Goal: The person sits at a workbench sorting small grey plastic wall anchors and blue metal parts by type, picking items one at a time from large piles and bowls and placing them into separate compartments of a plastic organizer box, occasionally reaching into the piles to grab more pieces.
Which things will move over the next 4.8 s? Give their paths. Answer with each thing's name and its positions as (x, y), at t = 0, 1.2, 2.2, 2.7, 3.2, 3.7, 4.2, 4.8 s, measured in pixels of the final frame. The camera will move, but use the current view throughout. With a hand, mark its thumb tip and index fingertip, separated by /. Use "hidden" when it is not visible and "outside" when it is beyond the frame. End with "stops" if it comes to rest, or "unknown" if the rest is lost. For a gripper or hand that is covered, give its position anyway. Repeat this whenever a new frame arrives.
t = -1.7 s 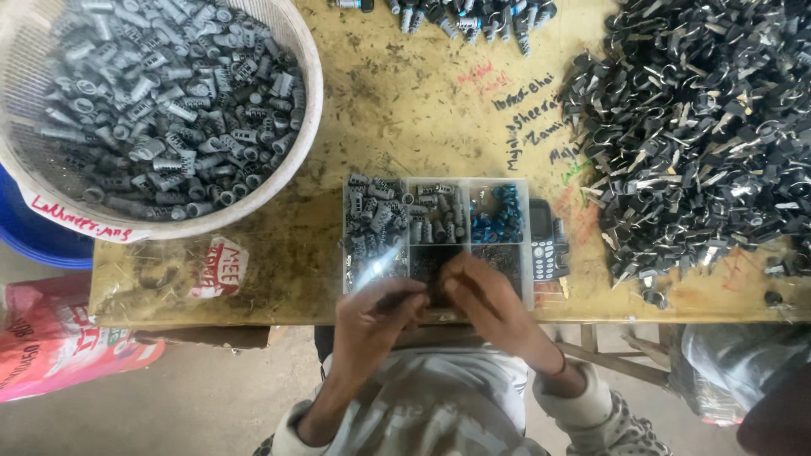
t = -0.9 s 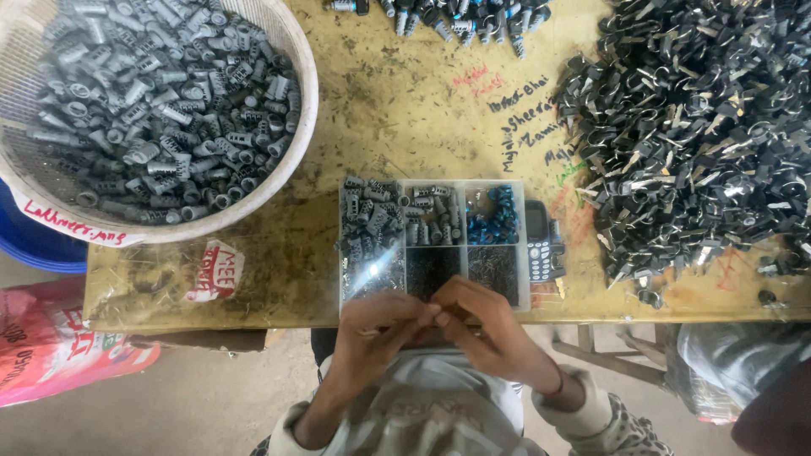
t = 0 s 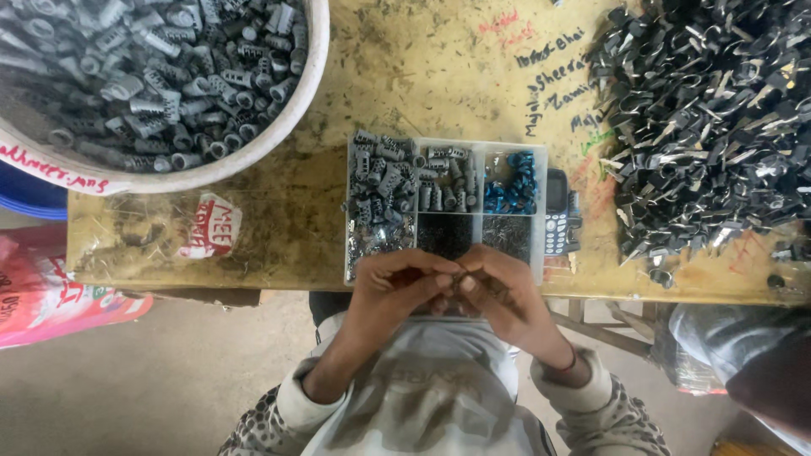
grey slotted plastic cylinder: hidden hidden hidden hidden (463, 284) (447, 283) stops
left hand: (442, 282)/(451, 268) (437, 285)/(439, 280) (448, 302)/(452, 298) (439, 283)/(442, 282) (448, 290)/(444, 289) (440, 286)/(434, 286) (436, 285)/(437, 282) (442, 285)/(446, 272)
right hand: (466, 280)/(454, 279) (523, 258)/(520, 247) (462, 310)/(462, 294) (462, 199)/(462, 187) (464, 293)/(468, 266) (472, 289)/(450, 272) (456, 298)/(456, 277) (507, 203)/(502, 189)

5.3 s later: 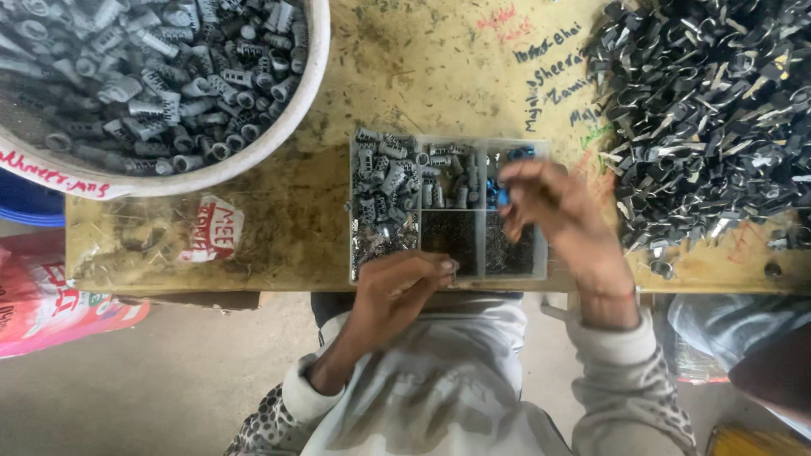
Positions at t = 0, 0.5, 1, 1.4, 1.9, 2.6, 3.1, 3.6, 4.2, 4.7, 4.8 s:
grey slotted plastic cylinder: (451, 267) (460, 270) (451, 276) (443, 283) (456, 283) (465, 288) hidden hidden hidden hidden hidden
blue metal cap: (503, 196) (481, 275) (466, 276) (453, 277) (467, 278) (469, 284) hidden hidden hidden hidden hidden
black-headed key: hidden hidden hidden hidden (587, 247) (448, 256) hidden hidden hidden hidden hidden
left hand: (442, 274)/(450, 270) (442, 291)/(456, 273) (451, 294)/(455, 269) (449, 283)/(452, 268) (464, 285)/(470, 266) (457, 299)/(456, 278) (390, 263)/(387, 253) (395, 263)/(390, 253) (435, 271)/(435, 257) (445, 282)/(449, 267) (445, 284)/(450, 269)
right hand: (517, 202)/(501, 190) (500, 282)/(483, 261) (468, 285)/(467, 265) (549, 273)/(548, 253) (569, 261)/(590, 243) (461, 324)/(474, 267) (470, 247)/(466, 228) (446, 257)/(444, 246) (468, 256)/(463, 252) (464, 277)/(458, 277) (466, 280)/(456, 281)

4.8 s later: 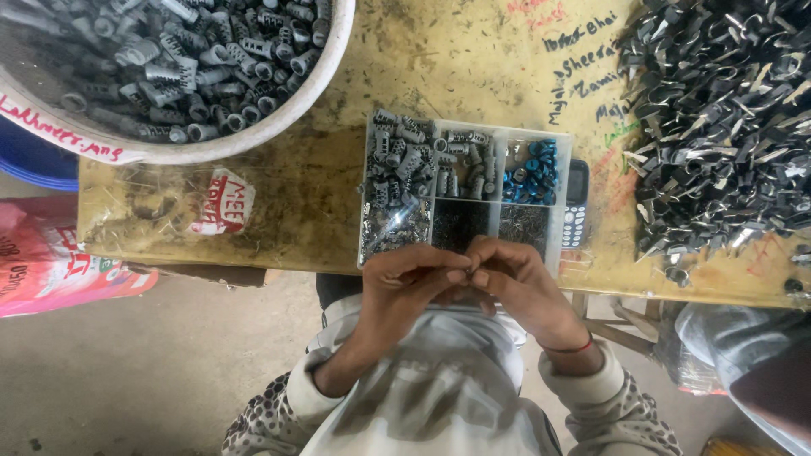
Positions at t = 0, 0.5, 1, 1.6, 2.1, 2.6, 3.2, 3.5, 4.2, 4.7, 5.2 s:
grey slotted plastic cylinder: hidden hidden hidden hidden hidden hidden (487, 203) (475, 268) (465, 270) stops
left hand: (455, 275)/(462, 261) (456, 286)/(460, 273) (453, 272)/(454, 266) (461, 274)/(468, 270) (459, 283)/(462, 274) (455, 271)/(458, 269) (457, 271)/(462, 266) (459, 275)/(458, 272) (454, 276)/(451, 277) (452, 275)/(450, 275) (457, 280)/(461, 268)
right hand: (476, 273)/(466, 273) (475, 279)/(481, 254) (527, 246)/(533, 238) (482, 286)/(486, 277) (476, 286)/(475, 278) (473, 160)/(472, 141) (499, 215)/(487, 190) (486, 271)/(478, 243) (488, 272)/(470, 250) (492, 280)/(470, 263) (529, 189)/(528, 179)

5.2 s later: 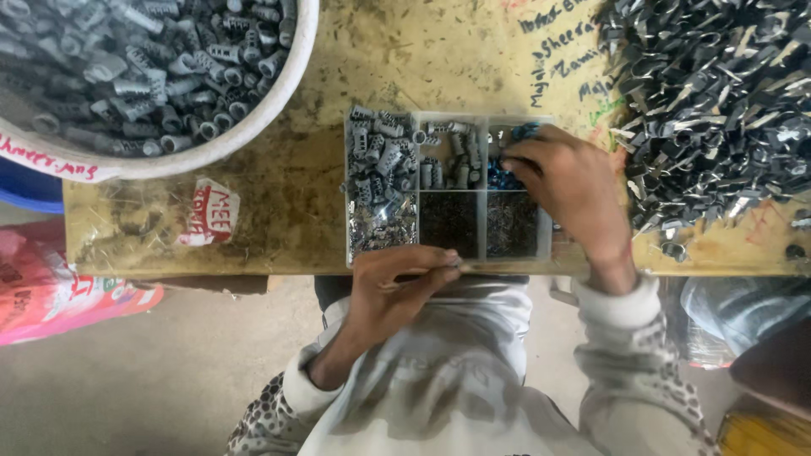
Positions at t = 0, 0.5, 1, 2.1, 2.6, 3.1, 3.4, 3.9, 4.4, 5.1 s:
grey slotted plastic cylinder: (454, 262) (457, 259) hidden (447, 258) (446, 258) (455, 260) (457, 264) (526, 218) (596, 171) (596, 171)
blue metal cap: hidden (468, 257) hidden (458, 254) (455, 256) (463, 257) (461, 262) (531, 221) (602, 179) (602, 179)
black-headed key: hidden hidden hidden (674, 131) (635, 166) (589, 208) (477, 259) hidden hidden hidden
left hand: (449, 271)/(451, 259) (443, 273)/(454, 260) (456, 286)/(462, 259) (455, 264)/(461, 240) (454, 268)/(458, 243) (459, 263)/(471, 244) (448, 273)/(460, 247) (469, 296)/(475, 272) (394, 244)/(387, 243) (393, 252)/(390, 242)
right hand: (515, 174)/(513, 164) (488, 256)/(474, 240) (471, 281)/(467, 255) (678, 137)/(683, 133) (588, 163)/(605, 142) (597, 239)/(601, 214) (500, 264)/(501, 250) (501, 286)/(486, 253) (526, 220)/(523, 205) (460, 231)/(456, 223)

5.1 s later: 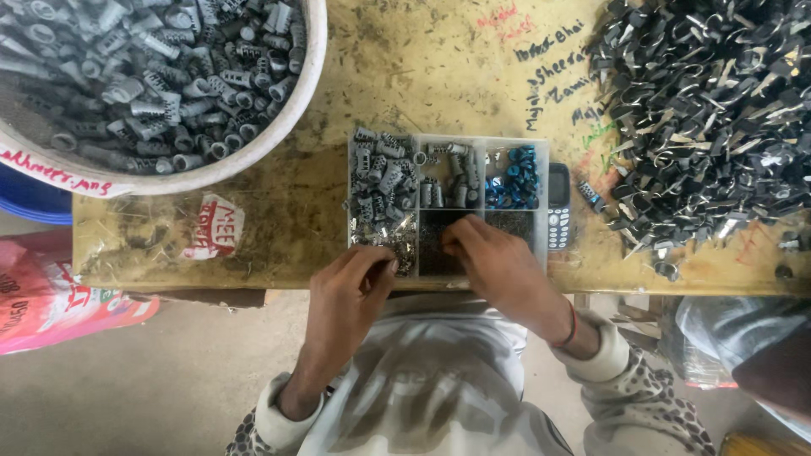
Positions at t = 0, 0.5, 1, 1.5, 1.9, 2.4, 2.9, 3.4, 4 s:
left hand: (392, 269)/(389, 258) (429, 273)/(436, 261) (449, 279)/(444, 264) (452, 283)/(458, 271) (441, 279)/(443, 275) (437, 269)/(438, 267) (453, 280)/(457, 274) (447, 276)/(453, 272) (445, 289)/(448, 282)
right hand: (458, 249)/(454, 241) (473, 251)/(469, 258) (464, 270)/(466, 270) (466, 273)/(478, 262) (499, 261)/(495, 253) (514, 246)/(519, 237) (486, 282)/(492, 270) (465, 284)/(468, 274) (468, 291)/(459, 280)

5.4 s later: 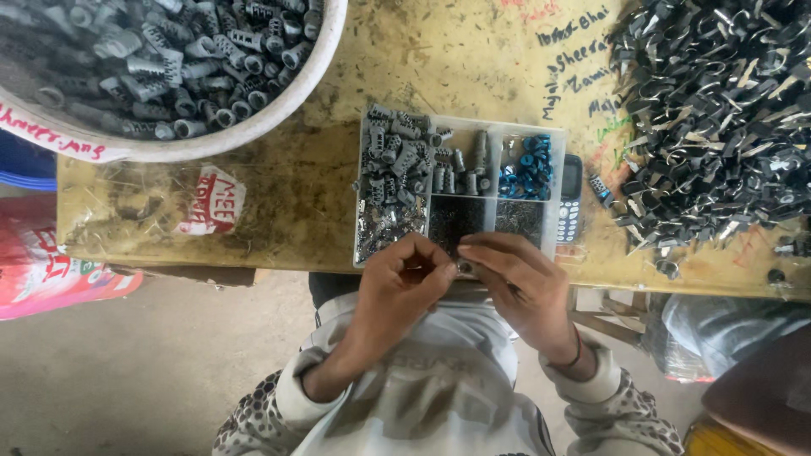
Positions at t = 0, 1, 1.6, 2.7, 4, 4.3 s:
grey slotted plastic cylinder: (465, 267) (465, 268) (457, 250) (469, 282) (463, 272) (478, 305)
left hand: (451, 271)/(446, 270) (460, 285)/(458, 262) (449, 256)/(454, 254) (456, 289)/(480, 265) (455, 279)/(458, 261) (457, 303)/(459, 297)
right hand: (479, 266)/(472, 248) (468, 285)/(467, 256) (509, 157)/(510, 145) (478, 288)/(473, 260) (476, 276)/(496, 261) (492, 349)/(497, 280)

